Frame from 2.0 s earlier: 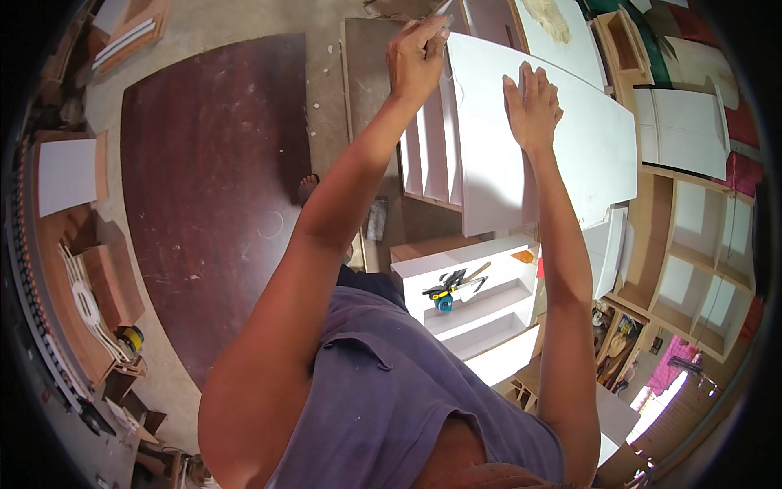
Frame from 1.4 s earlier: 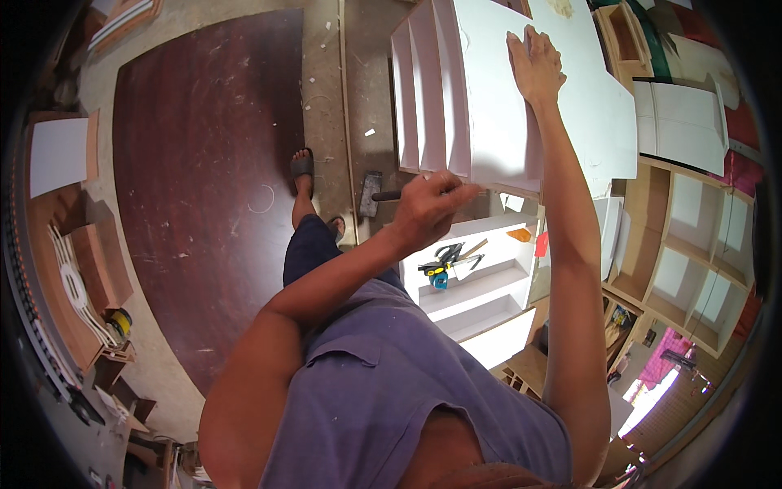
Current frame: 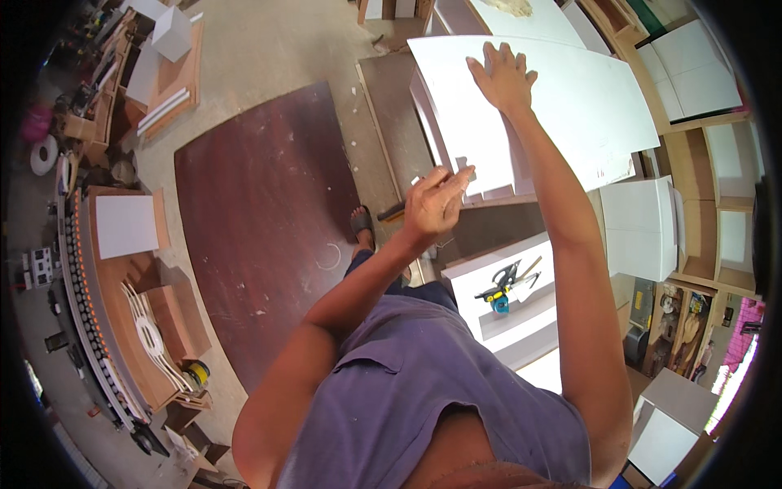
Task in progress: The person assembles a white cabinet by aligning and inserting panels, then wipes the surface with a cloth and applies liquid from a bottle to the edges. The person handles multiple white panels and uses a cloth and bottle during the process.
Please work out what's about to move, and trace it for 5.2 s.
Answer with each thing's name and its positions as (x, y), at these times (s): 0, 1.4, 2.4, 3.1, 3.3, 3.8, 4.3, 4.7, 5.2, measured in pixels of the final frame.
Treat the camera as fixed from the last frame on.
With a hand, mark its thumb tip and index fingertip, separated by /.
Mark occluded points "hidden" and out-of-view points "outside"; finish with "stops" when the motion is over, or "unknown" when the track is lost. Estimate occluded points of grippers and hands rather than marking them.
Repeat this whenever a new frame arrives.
round beige cloth: (510, 6) (510, 6) (510, 6) (520, 63) (519, 102) (463, 111) (457, 97) (402, 10) (506, 57)
yellow utility knife: (403, 208) hidden (494, 264) (496, 277) stops
left hand: (459, 189)/(471, 171) (430, 248)/(432, 245) (355, 115)/(348, 104) (519, 63)/(533, 52) (514, 134)/(535, 120) (435, 144)/(469, 138) (431, 121)/(465, 124) (402, 30)/(430, 30) (521, 98)/(537, 84)
right hand: (474, 62)/(492, 49) (453, 250)/(465, 222) (550, 269)/(537, 249) (564, 136)/(572, 139) (570, 136)/(573, 136) (554, 119)/(564, 128) (551, 121)/(568, 131) (554, 130)/(575, 138) (564, 131)/(570, 133)

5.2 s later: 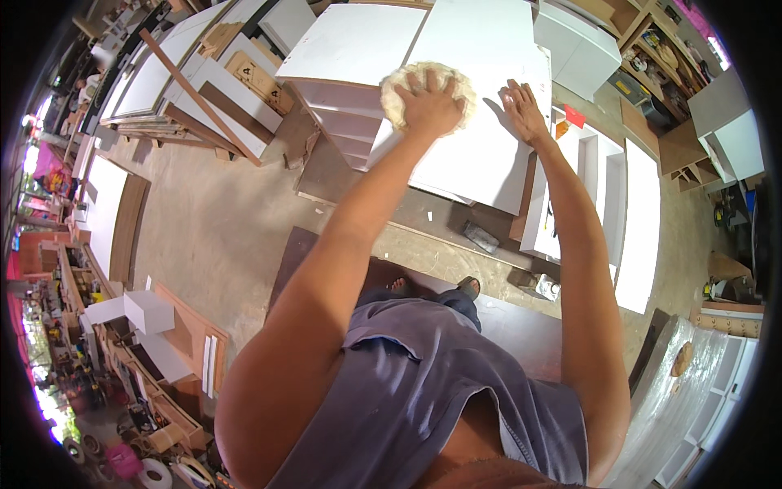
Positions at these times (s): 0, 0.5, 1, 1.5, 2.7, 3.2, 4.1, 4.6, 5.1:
round beige cloth: (428, 98) (488, 174) (458, 165) (448, 164) (374, 143) (390, 149) (460, 153) (429, 154) (364, 143)
left hand: (464, 113)/(459, 89) (510, 195)/(517, 166) (479, 206)/(500, 179) (473, 201)/(492, 177) (407, 148)/(373, 143) (453, 158)/(432, 138) (477, 169)/(450, 153) (464, 172)/(436, 157) (410, 152)/(380, 144)
right hand: (506, 99)/(505, 91) (510, 102)/(508, 93) (505, 104)/(509, 90) (508, 102)/(512, 89) (455, 112)/(482, 85) (449, 105)/(468, 83) (448, 104)/(472, 80) (451, 113)/(473, 82) (445, 119)/(467, 85)

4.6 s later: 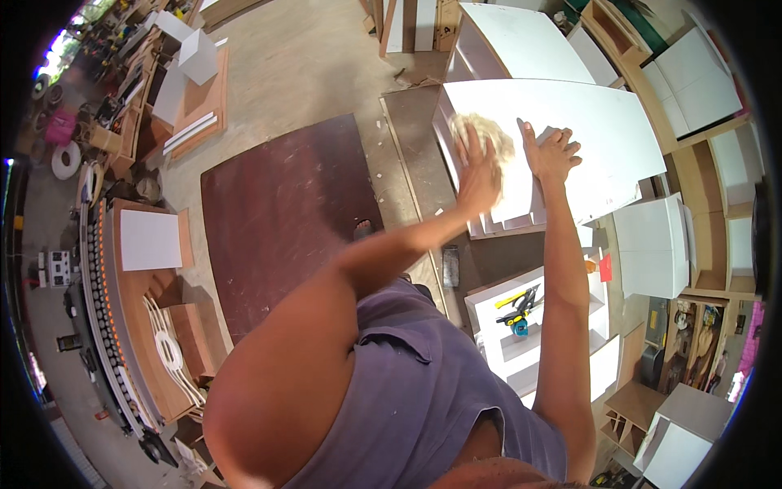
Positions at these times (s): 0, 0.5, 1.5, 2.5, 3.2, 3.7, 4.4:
white notched panel: (556, 141) (556, 138) (575, 128) (600, 157) (612, 187) (612, 187) (561, 124)
round beige cloth: (481, 144) (448, 90) (555, 105) (440, 78) (524, 338) (531, 362) (531, 362)
left hand: (491, 167)/(483, 136) (470, 115)/(457, 90) (574, 125)/(589, 114) (438, 90)/(454, 88) (514, 372)/(529, 367) (518, 335)/(524, 330) (473, 160)/(471, 153)
right hand: (525, 126)/(562, 131) (516, 124)/(556, 128) (534, 129)/(555, 135) (499, 190)/(492, 187) (491, 356)/(481, 344) (524, 374)/(556, 360) (481, 250)/(485, 249)

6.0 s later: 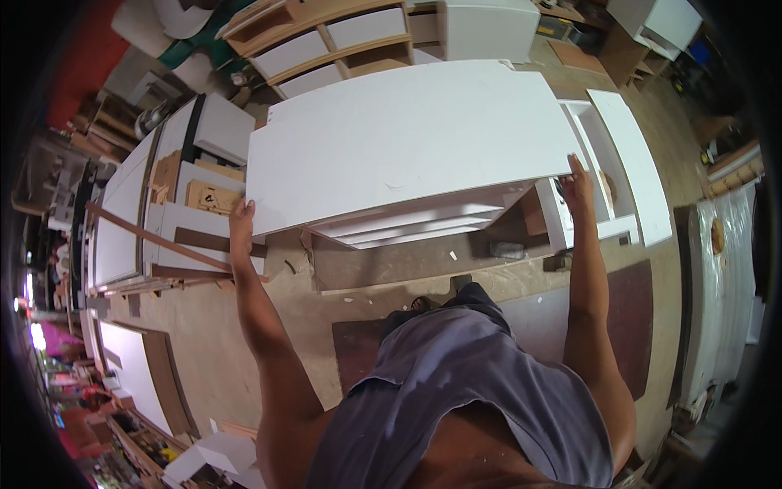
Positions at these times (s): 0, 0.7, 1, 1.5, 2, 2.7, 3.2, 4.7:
white notched panel: (409, 134) (472, 125) stops
white notched panel: (635, 159) (635, 159) (635, 159) (635, 159) (639, 172) (623, 177) (657, 248) (412, 167)
left hand: (254, 200)/(251, 194) (380, 306)/(373, 312) (492, 276)/(484, 284) (641, 248)/(630, 258) (638, 239)/(636, 245) (631, 246)/(627, 253) (621, 364)/(614, 353) (251, 202)/(249, 214)
right hand: (573, 158)/(570, 156) (526, 307)/(530, 306) (580, 375)/(577, 381) (608, 370)/(601, 373) (675, 297)/(673, 299) (635, 143)/(626, 152) (687, 190)/(668, 192) (592, 201)/(580, 203)

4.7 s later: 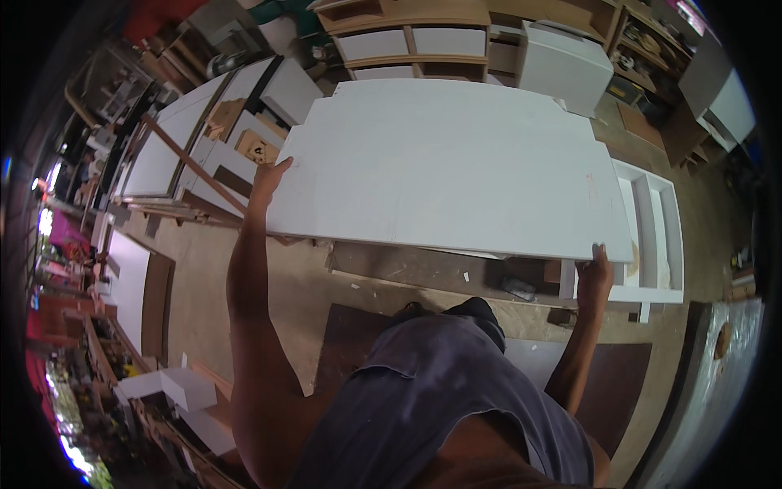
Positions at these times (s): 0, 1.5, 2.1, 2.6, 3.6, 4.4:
white notched panel: (446, 171) (437, 145) (418, 162) (440, 80) (438, 143) (426, 140)
left hand: (293, 158)/(287, 169) (301, 189)/(293, 157) (275, 223)/(271, 198) (253, 72)/(252, 69) (307, 119)/(300, 128) (339, 193)/(336, 190)
right hand: (603, 246)/(591, 246) (599, 219)/(604, 188) (606, 257)/(611, 231) (653, 94)/(651, 93) (590, 139)/(599, 152) (594, 190)/(613, 187)

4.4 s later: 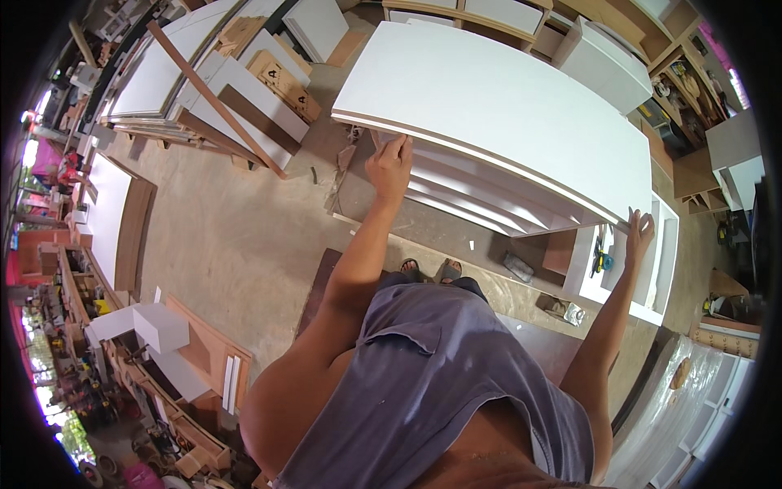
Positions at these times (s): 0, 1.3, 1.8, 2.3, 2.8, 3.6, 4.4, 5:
white notched panel: (501, 110) (507, 120) (517, 127) (530, 134) (532, 142) (577, 154) (624, 171) (620, 172)
left hand: (407, 142)/(404, 137) (349, 125)/(345, 99) (336, 119)/(339, 94) (332, 120)/(335, 95) (333, 119)/(339, 96) (509, 93)/(511, 73) (638, 140)/(631, 137) (637, 136)/(631, 136)
right hand: (635, 212)/(648, 214) (636, 242)/(648, 218) (635, 241)/(646, 218) (636, 244)/(646, 228) (636, 241)/(645, 225) (632, 238)/(641, 234) (630, 240)/(638, 237) (626, 240)/(636, 236)

